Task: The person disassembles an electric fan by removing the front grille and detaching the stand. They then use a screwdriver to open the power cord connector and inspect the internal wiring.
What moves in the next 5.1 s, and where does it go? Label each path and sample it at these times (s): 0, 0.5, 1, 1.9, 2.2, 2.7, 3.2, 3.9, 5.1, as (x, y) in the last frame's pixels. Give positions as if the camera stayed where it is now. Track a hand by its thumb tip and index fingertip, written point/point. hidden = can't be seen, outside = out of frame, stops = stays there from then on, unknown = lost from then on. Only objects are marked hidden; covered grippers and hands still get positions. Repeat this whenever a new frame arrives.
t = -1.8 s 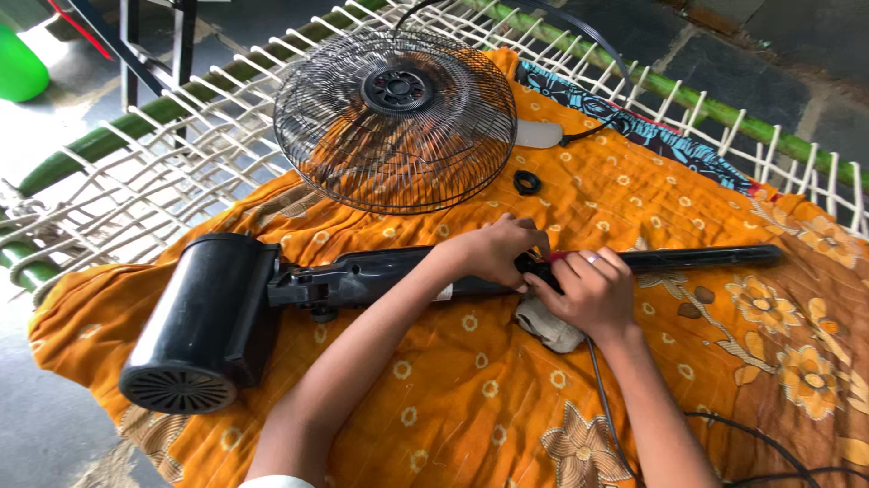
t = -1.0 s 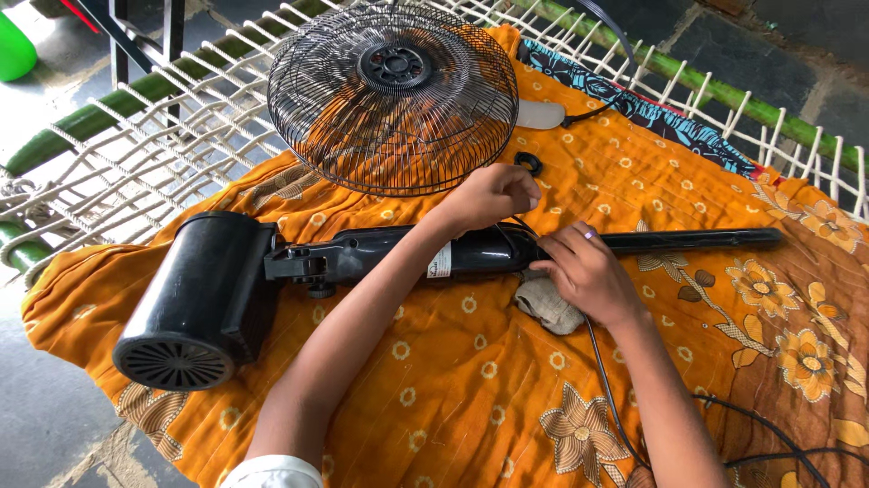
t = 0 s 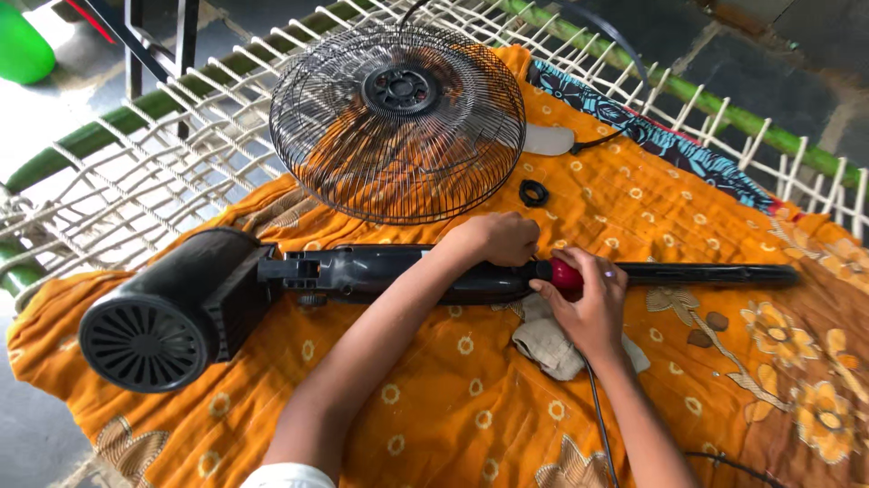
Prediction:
black fan motor and neck housing: (333, 271) (324, 273) (330, 265) (331, 267) (331, 267) (333, 269) (335, 269) (334, 268) (351, 257)
black stand pole with pink collar: (672, 274) (669, 275) (667, 279) (666, 275) (664, 276) (664, 276) (666, 277) (660, 277) (614, 279)
left hand: (530, 251)/(523, 249) (528, 256)/(530, 257) (518, 253)/(535, 259) (521, 249)/(533, 253) (516, 252)/(533, 258) (521, 252)/(531, 257) (524, 250)/(547, 235) (533, 259)/(541, 255) (537, 250)/(540, 243)
right hand: (536, 285)/(566, 253) (542, 281)/(570, 256) (537, 276)/(571, 257) (542, 271)/(560, 261) (529, 291)/(560, 266) (531, 284)/(564, 257) (530, 282)/(551, 264) (537, 278)/(555, 253) (526, 277)/(537, 260)

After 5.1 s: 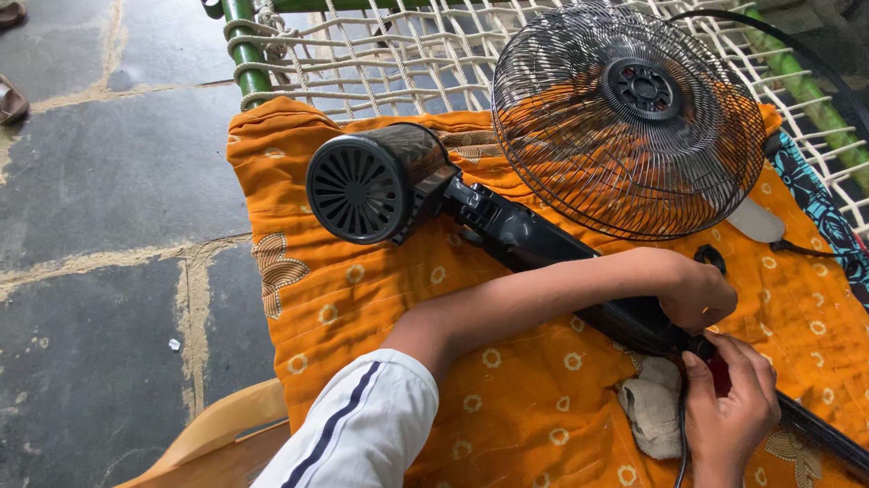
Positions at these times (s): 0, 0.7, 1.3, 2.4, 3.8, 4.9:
black stand pole with pink collar: (801, 416) (810, 435) (839, 432) (803, 420) (808, 423) (851, 431)
black knob with metal screw: (699, 346) (692, 356) (704, 348) (700, 343) hidden (713, 319)
left hand: (693, 328)/(699, 324) (685, 340)/(687, 331) (687, 344)/(696, 332) (689, 330)/(675, 320) (690, 327)/(696, 328) (695, 307)/(693, 309)
right hand: (684, 349)/(709, 341) (677, 356)/(714, 345) (684, 354)/(722, 353) (680, 340)/(710, 355) (693, 338)/(712, 379) (739, 322)/(737, 335)

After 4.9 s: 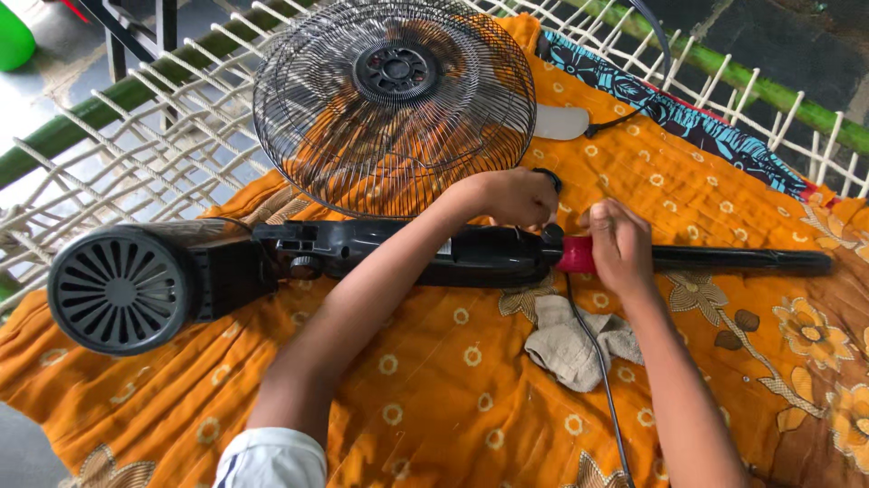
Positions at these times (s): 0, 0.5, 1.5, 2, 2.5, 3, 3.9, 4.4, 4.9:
black fan motor and neck housing: (333, 249) (341, 246) (427, 267) (336, 230) (337, 233) (429, 262) (444, 264) (421, 264) (339, 242)
black stand pole with pink collar: (693, 259) (687, 272) (713, 282) (701, 283) (701, 279) (710, 283) stops
left hand: (543, 226)/(545, 228) (564, 261)/(561, 243) (558, 245)/(536, 235) (550, 227)/(548, 220) (554, 236)/(549, 220) (569, 244)/(533, 223) (577, 223)/(544, 215) (568, 243)/(544, 222) (562, 247)/(556, 231)
right hand: (576, 221)/(585, 229) (590, 222)/(589, 232) (593, 218)/(602, 235) (591, 214)/(597, 230) (593, 216)/(598, 233) (597, 222)/(601, 237) stops

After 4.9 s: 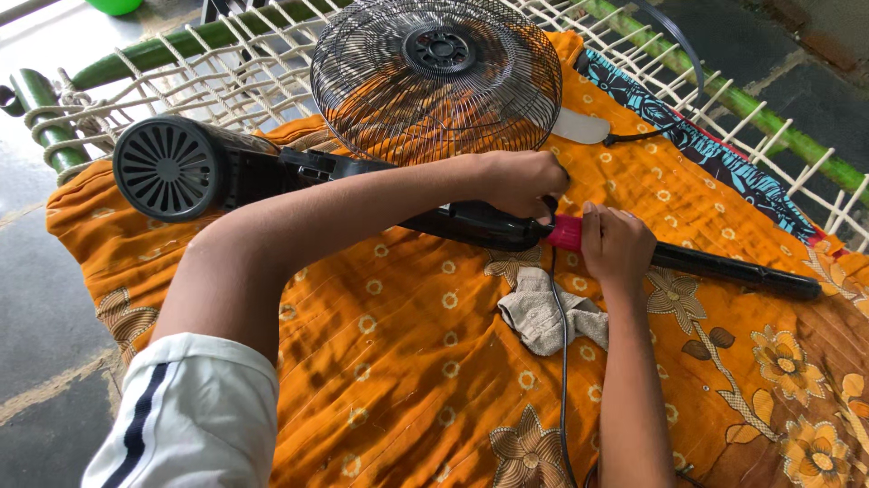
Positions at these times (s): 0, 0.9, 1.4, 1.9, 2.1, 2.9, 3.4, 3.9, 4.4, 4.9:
black fan motor and neck housing: (346, 174) (346, 194) (350, 204) (353, 204) (345, 206) (353, 206) (349, 213) (344, 201) (429, 277) (378, 355)
black stand pole with pink collar: (682, 260) (689, 197) (721, 174) (726, 212) (765, 289) (780, 244) (776, 198) stops
black knob with metal screw: (549, 206) (537, 211) (545, 220) (547, 224) (540, 229) (546, 238) (545, 235) (548, 205) (494, 204) (329, 278)
left hand: (549, 216)/(548, 203) (543, 202)/(518, 209) (549, 213)/(526, 214) (550, 214)/(526, 217) (544, 217)/(521, 219) (555, 236)/(528, 238) (557, 222)/(528, 232) (556, 196)/(531, 197) (496, 189)/(485, 201) (268, 263)/(353, 250)
right hand: (589, 205)/(589, 222) (571, 216)/(581, 228) (574, 217)/(589, 246) (603, 236)/(611, 252) (692, 273)/(691, 281) (674, 244)/(680, 254) (584, 292)/(579, 274) (546, 291)/(554, 239) (477, 333)/(531, 256) (372, 330)/(419, 236)

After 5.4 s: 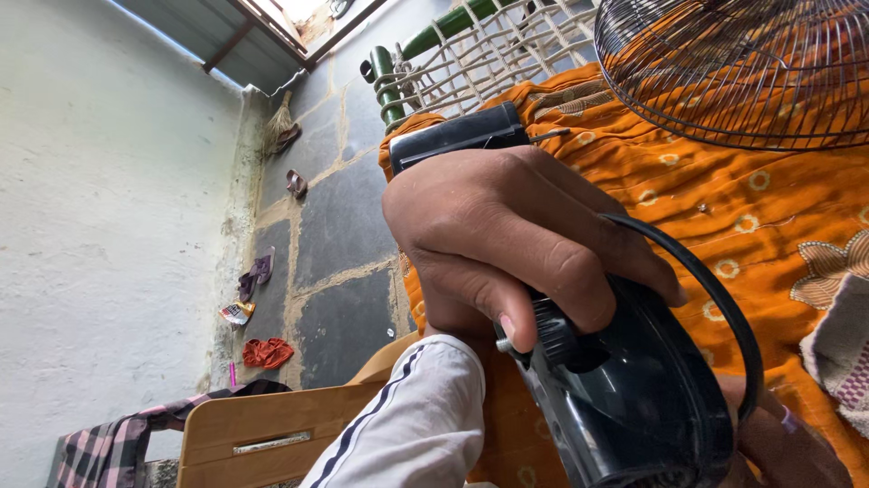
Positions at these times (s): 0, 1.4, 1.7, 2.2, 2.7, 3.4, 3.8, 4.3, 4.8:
black fan motor and neck housing: (597, 380) (691, 277) (637, 202) (653, 193) (641, 200) (650, 223) (650, 223) (639, 228) (632, 236)
black knob with metal screw: (546, 332) outside outside outside outside outside outside outside outside
left hand: (529, 321)/(611, 316) outside outside outside outside outside outside outside outside
right hand: (604, 390)/(689, 303) (832, 405)/outside outside outside outside outside outside outside outside

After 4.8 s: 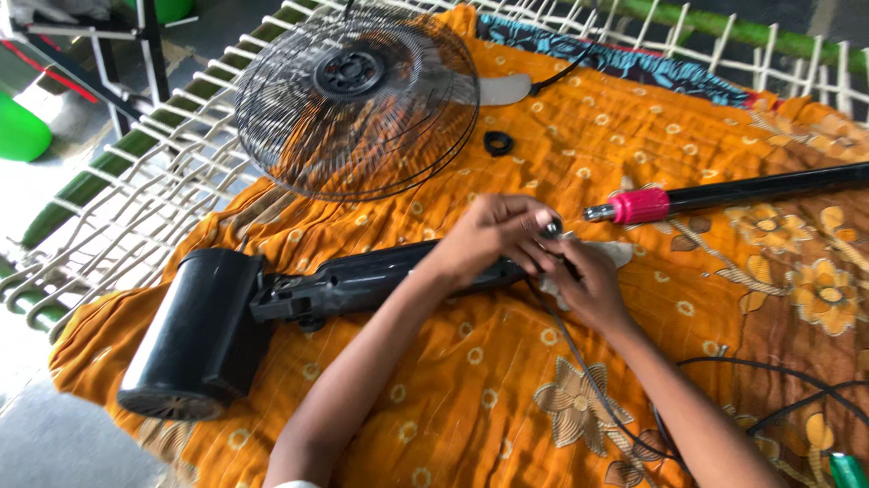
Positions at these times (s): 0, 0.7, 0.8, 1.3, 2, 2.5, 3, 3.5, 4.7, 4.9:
black knob with metal screw: (551, 228) (646, 362) (644, 369) (652, 379) (631, 340) (583, 265) (559, 233) (534, 205) stops
green-handled screwdriver: (845, 470) hidden hidden hidden hidden hidden (801, 255) (708, 261) (716, 280) (701, 272)
left hand: (546, 222)/(560, 226) (614, 349)/(639, 353) (607, 360)/(636, 363) (617, 371)/(645, 372) (592, 315)/(630, 335) (551, 232)/(592, 270) (547, 223)/(574, 220) (512, 197)/(540, 187) (522, 213)/(539, 192) (522, 213)/(541, 192)
right hand: (547, 256)/(543, 241) (544, 260)/(544, 246) (544, 260)/(543, 247) (545, 262)/(542, 247) (565, 285)/(560, 256) (784, 406)/(822, 378) outside (813, 286)/(812, 249) (818, 275)/(776, 266) (791, 316)/(797, 268)

